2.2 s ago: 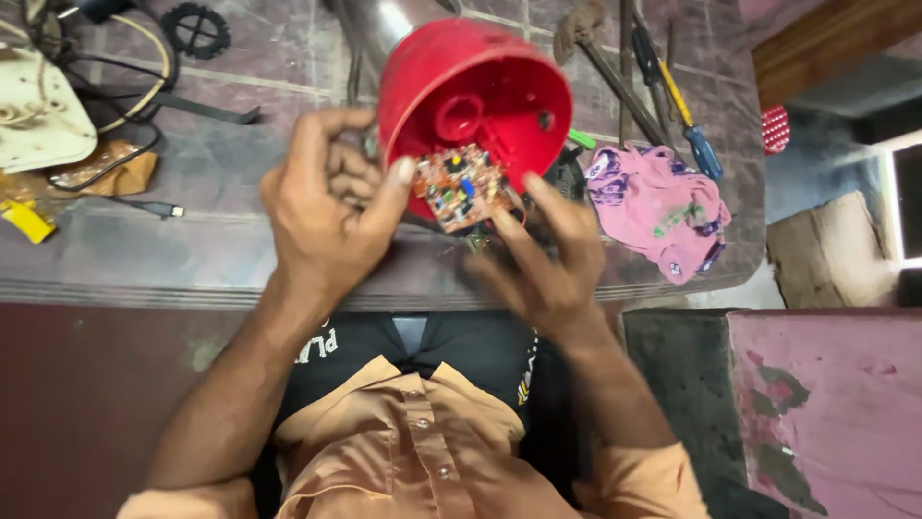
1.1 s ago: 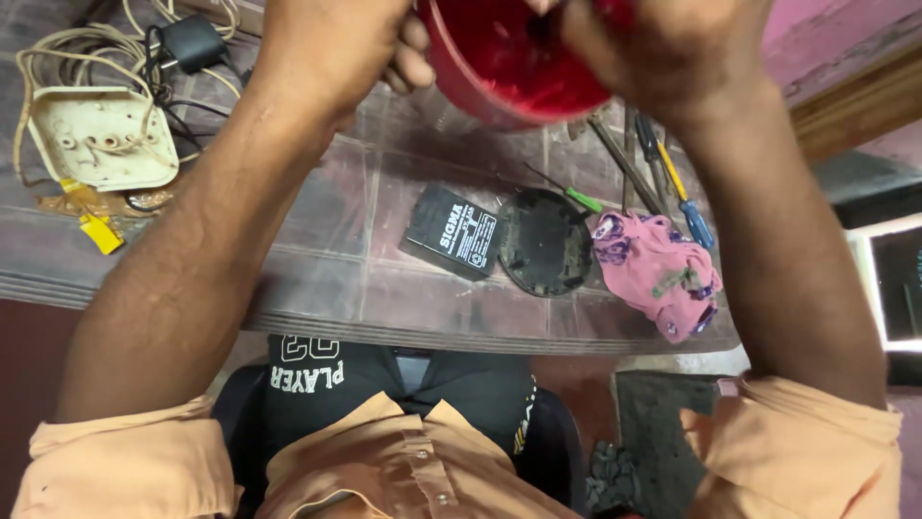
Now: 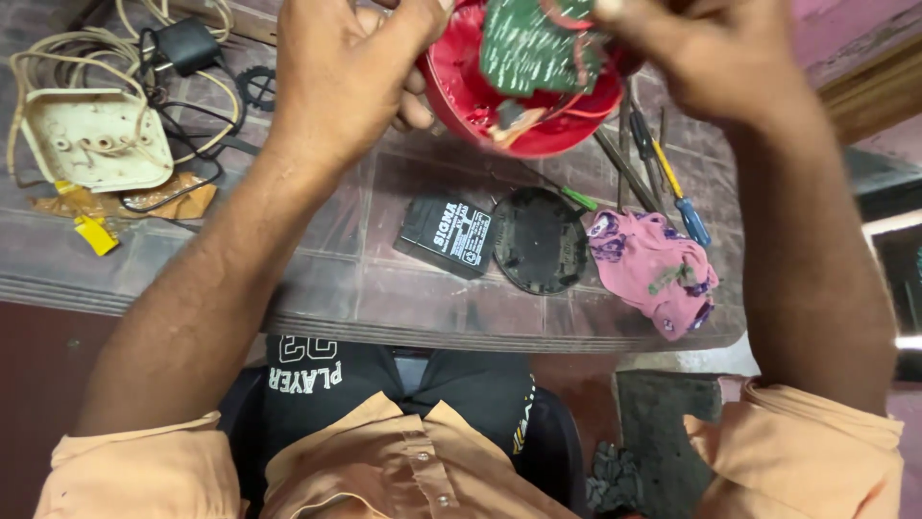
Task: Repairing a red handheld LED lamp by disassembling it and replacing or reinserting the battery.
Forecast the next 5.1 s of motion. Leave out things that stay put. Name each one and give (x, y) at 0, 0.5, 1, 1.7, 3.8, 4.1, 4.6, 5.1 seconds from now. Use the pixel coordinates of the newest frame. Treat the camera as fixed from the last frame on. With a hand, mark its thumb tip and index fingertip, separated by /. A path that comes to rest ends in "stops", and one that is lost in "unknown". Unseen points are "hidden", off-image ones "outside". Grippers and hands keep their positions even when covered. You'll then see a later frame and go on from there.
red LED lamp housing: (519, 75) (511, 71) (488, 83) (485, 52) (456, 66) (436, 81) (400, 113) (444, 111)
circuit board with wires: (540, 46) (530, 33) (479, 64) (471, 43) hidden (484, 38) (476, 62) (469, 83)
black SIGMA battery: (445, 235) (445, 235) (445, 235) (442, 231) hidden (426, 80) (428, 123) (431, 137)
left hand: outside/(441, 29) (423, 3)/(424, 23) (420, 5)/(413, 15) outside/(407, 23) (417, 75)/outside (338, 82)/outside (426, 144)/(389, 79) (428, 139)/(391, 99)
right hand: (612, 12)/(610, 12) outside (516, 52)/(507, 35) (442, 279)/(444, 201) unknown

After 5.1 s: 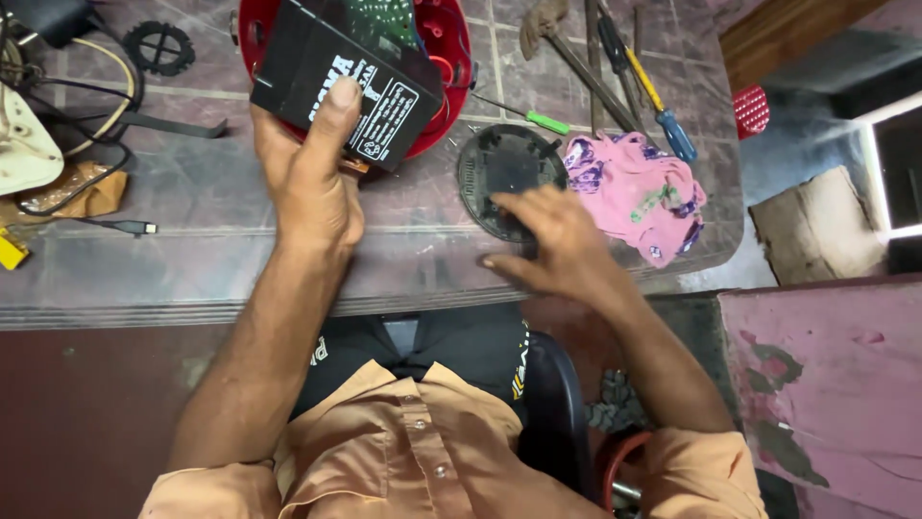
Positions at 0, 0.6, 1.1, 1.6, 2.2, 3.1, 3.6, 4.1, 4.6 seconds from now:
red LED lamp housing: (360, 58) (330, 56) (387, 54) (423, 26) (437, 33) (533, 136) (518, 124) (444, 39) (364, 14)
circuit board with wires: (382, 20) (341, 13) (411, 35) hidden hidden hidden hidden (506, 88) (490, 94)
black SIGMA battery: (346, 89) (328, 91) (391, 98) (413, 82) hidden hidden hidden (511, 148) (531, 126)
round black base cover: (510, 179) (482, 175) (606, 115) (480, 115) (486, 108) (565, 221) (536, 216) (537, 179) (589, 125)
left hand: (344, 93)/(301, 52) (303, 94)/(293, 58) (373, 107)/(343, 66) (434, 121)/(359, 77) (495, 178)/(363, 75) (548, 244)/(498, 111) (521, 146)/outside outside outside
right hand: (489, 257)/(498, 203) (517, 234)/(502, 217) (649, 135)/(688, 65) (512, 130)/(529, 86) (520, 143)/(537, 110) (485, 190)/(466, 153) (563, 139)/(504, 109) (532, 142)/(499, 133) (587, 139)/(547, 127)

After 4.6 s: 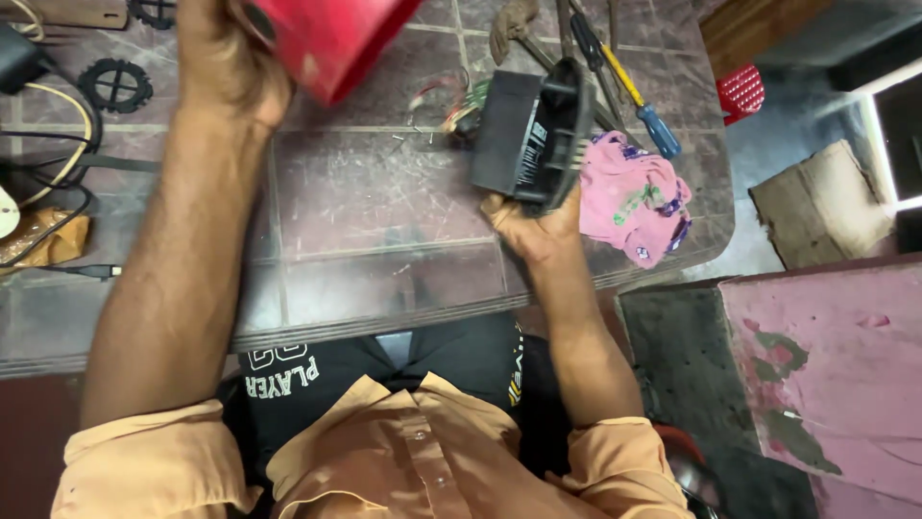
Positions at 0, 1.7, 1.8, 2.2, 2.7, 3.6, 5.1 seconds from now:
red LED lamp housing: (331, 36) hidden (329, 58) (331, 45) (303, 18) outside (198, 62)
circuit board with wires: (468, 104) (417, 154) stops
black SIGMA battery: (511, 133) (425, 197) (425, 197) (408, 195) outside outside (316, 58)
round black base cover: (562, 133) (503, 143) (492, 143) (423, 156) stops
right hand: (565, 144)/(525, 134) (584, 122)/(567, 146) (566, 138)/(561, 137) (394, 224)/(400, 151) outside (337, 52)/outside (317, 161)/(117, 69)

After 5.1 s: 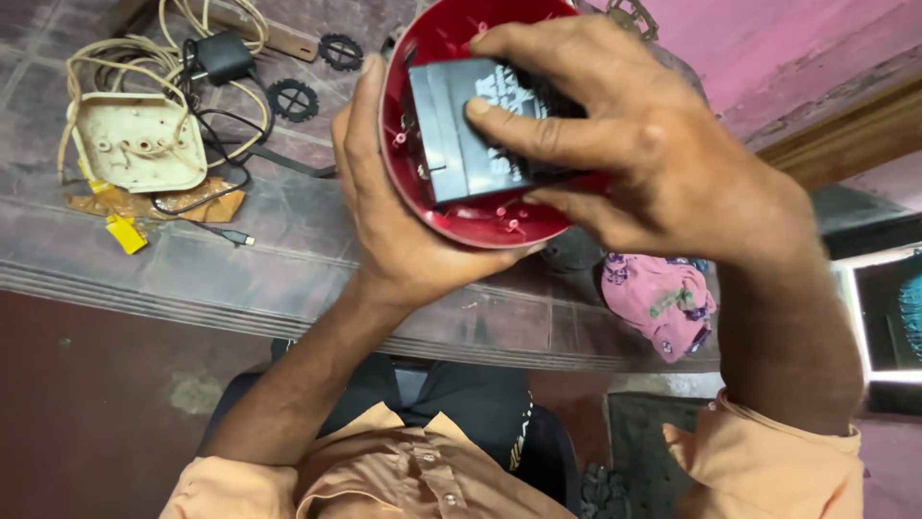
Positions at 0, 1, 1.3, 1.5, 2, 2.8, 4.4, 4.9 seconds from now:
red LED lamp housing: (490, 123) (527, 222) (522, 290) (515, 308) (605, 158) (606, 123) (603, 132) (615, 113)
black SIGMA battery: (490, 127) (511, 237) (500, 314) (498, 336) (580, 130) hidden hidden (603, 79)
round black base cover: (572, 255) (577, 204) (578, 198) (573, 208) (703, 161) (689, 103) (660, 115) (608, 174)
left hand: (540, 235)/(371, 83) (531, 290)/(474, 246) (483, 345)/(449, 296) (458, 364)/(422, 262) (590, 256)/(565, 121) (611, 200)/(564, 22) (605, 208)/(576, 35) (597, 213)/(545, 17)
right hand: (529, 207)/(470, 119) (705, 232)/(755, 170) (557, 276)/(602, 196) (552, 254)/(592, 191) (699, 197)/(705, 154) (660, 186)/(725, 28) (653, 226)/(695, 26) (747, 102)/(785, 48)

